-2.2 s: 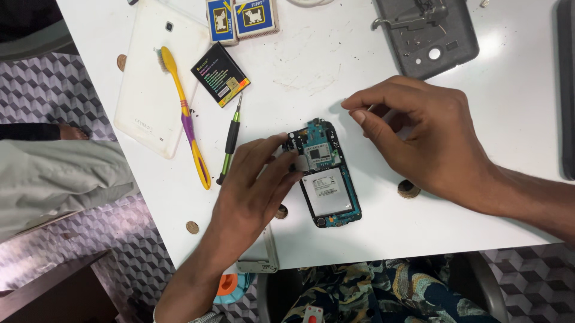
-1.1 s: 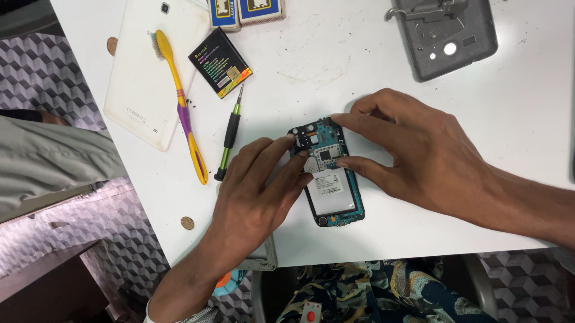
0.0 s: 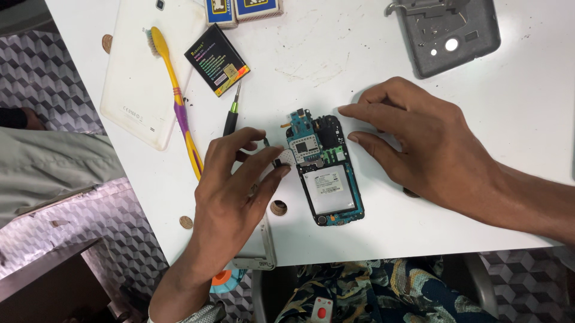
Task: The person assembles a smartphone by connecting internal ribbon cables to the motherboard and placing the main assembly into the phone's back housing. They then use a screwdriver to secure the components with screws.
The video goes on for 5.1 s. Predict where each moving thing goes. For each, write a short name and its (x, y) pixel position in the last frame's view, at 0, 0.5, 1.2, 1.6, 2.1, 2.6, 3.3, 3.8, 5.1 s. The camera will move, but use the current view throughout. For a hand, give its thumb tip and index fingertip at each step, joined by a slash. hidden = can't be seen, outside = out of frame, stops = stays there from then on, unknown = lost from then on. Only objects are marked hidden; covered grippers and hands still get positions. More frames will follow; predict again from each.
blue phone motherboard: (301, 144) (322, 150) (324, 149) (324, 146) (325, 147) (325, 148) (317, 141) (320, 138) (323, 142)
left hand: (284, 173)/(278, 147) (306, 180)/(300, 153) (307, 178)/(306, 151) (308, 174)/(308, 147) (310, 176)/(308, 149) (309, 178)/(303, 152) (304, 176)/(293, 149) (300, 164)/(282, 136) (302, 166)/(287, 136)
right hand: (358, 144)/(346, 112) (357, 148)/(341, 115) (348, 168)/(332, 117) (349, 166)/(331, 113) (351, 165)/(333, 116) (353, 168)/(333, 106) (354, 154)/(332, 105) (350, 155)/(334, 104) (351, 160)/(335, 109)

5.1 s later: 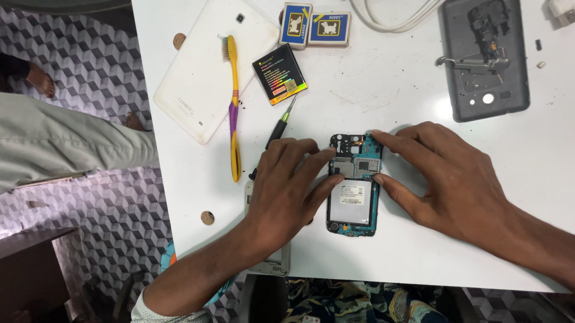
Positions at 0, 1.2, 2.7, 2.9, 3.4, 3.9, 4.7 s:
blue phone motherboard: (361, 162) (357, 165) (360, 164) (361, 165) (359, 165) (346, 149) (325, 144)
left hand: (336, 181)/(330, 151) (335, 184)/(327, 152) (342, 192)/(354, 161) (340, 192)/(355, 160) (340, 190)/(352, 159) (321, 172)/(334, 145) (294, 163)/(306, 139)
right hand: (383, 184)/(377, 136) (378, 194)/(377, 139) (377, 201)/(379, 138) (378, 202)/(379, 138) (377, 200)/(378, 140) (379, 202)/(378, 139) (397, 164)/(387, 136)

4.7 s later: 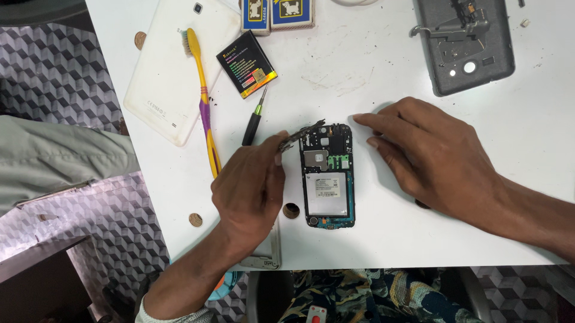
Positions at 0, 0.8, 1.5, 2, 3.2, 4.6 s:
blue phone motherboard: (299, 135) (315, 155) (322, 159) (264, 122) (304, 147) (324, 155)
left hand: (270, 158)/(278, 132) (288, 162)/(297, 146) (294, 168)/(305, 151) (244, 141)/(209, 95) (298, 161)/(286, 140) (295, 161)/(291, 130)
right hand: (377, 147)/(364, 120) (367, 175)/(357, 129) (375, 163)/(360, 151) (379, 148)/(369, 137) (363, 196)/(359, 151) (362, 149)/(358, 150)

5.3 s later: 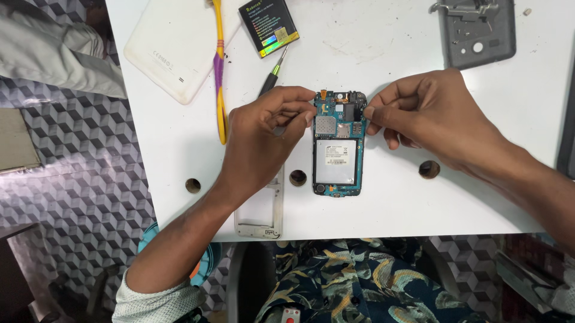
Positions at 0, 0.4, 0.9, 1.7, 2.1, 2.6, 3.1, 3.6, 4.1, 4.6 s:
blue phone motherboard: (337, 120) (337, 119) (338, 120) (338, 118) (337, 121) (338, 119) (339, 119) (347, 112) (349, 114) (345, 109)
opened phone display assembly: (339, 146) (339, 146) (339, 146) (339, 146) (339, 146) (339, 146) (339, 146) (351, 136) (353, 136) (349, 132)
left hand: (311, 116)/(310, 93) (313, 115)/(312, 92) (314, 117)/(312, 92) (323, 133)/(323, 87) (322, 137)/(325, 91) (323, 137)/(326, 91) (322, 135)/(326, 89) (330, 132)/(330, 86) (325, 128)/(330, 86) (310, 115)/(326, 81)
right hand: (373, 116)/(373, 122) (371, 111)/(372, 116) (375, 113)/(378, 120) (376, 115)/(381, 123) (376, 121)/(383, 126) (374, 123)/(384, 128) (374, 124)/(386, 128) (387, 110)/(395, 112) (383, 109)/(396, 115) (395, 96)/(391, 104)

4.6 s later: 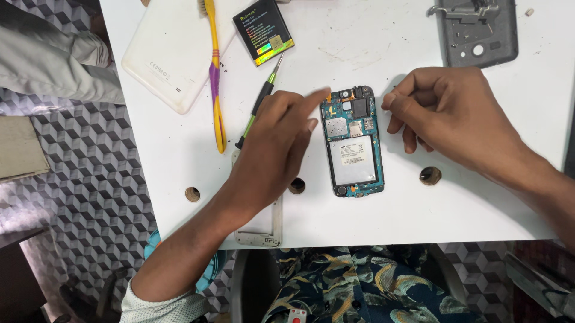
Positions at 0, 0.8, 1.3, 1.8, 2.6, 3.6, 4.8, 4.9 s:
silver-white phone housing frame: (262, 224) (262, 224) (250, 201) (225, 224) (320, 200) (350, 205) (362, 119) (360, 116)
small black phone part: hidden (249, 180) (249, 180) (249, 180) (249, 180) (249, 180) (192, 141) (196, 137)
left hand: (310, 124)/(324, 91) (85, 110)/(82, 105) (285, 225)/(229, 201) (242, 254)/(213, 214) (271, 211)/(311, 190) (295, 216)/(338, 196) (192, 151)/(185, 143) (198, 149)/(191, 138)
right hand: (395, 104)/(391, 112) (390, 94)/(388, 98) (384, 96)/(383, 96) (387, 94)/(386, 96) (358, 180)/(343, 145) (354, 186)/(348, 166) (392, 88)/(393, 94) (394, 86)/(395, 92)

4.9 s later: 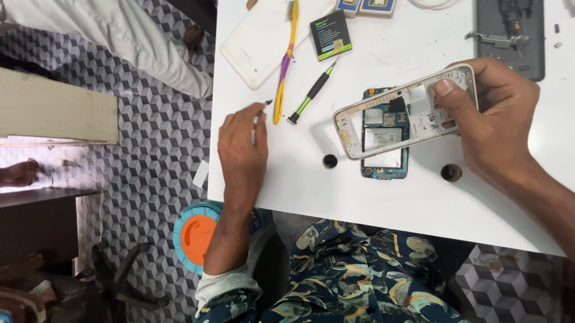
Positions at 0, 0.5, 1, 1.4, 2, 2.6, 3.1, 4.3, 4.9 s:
silver-white phone housing frame: (406, 111) (407, 115) (407, 118) (389, 139) (391, 147) (306, 119) (308, 121) (301, 119) (297, 119)
green and black screwdriver: (315, 89) (307, 93) (288, 92) (289, 98) stops
left hand: (266, 116)/(264, 105) (297, 128)/(298, 114) (288, 122)/(287, 113) (335, 166)/(339, 132) (356, 180)/(355, 142) (295, 149)/(287, 129) (296, 152)/(287, 131) (295, 150)/(284, 131) (293, 151)/(281, 131)
right hand: (440, 88)/(440, 97) (441, 89)/(438, 91) (438, 93)/(436, 91) (413, 124)/(408, 111) (412, 132)/(406, 117) (442, 93)/(437, 63) (425, 114)/(416, 89) (492, 102)/(497, 93) (538, 53)/(543, 43)

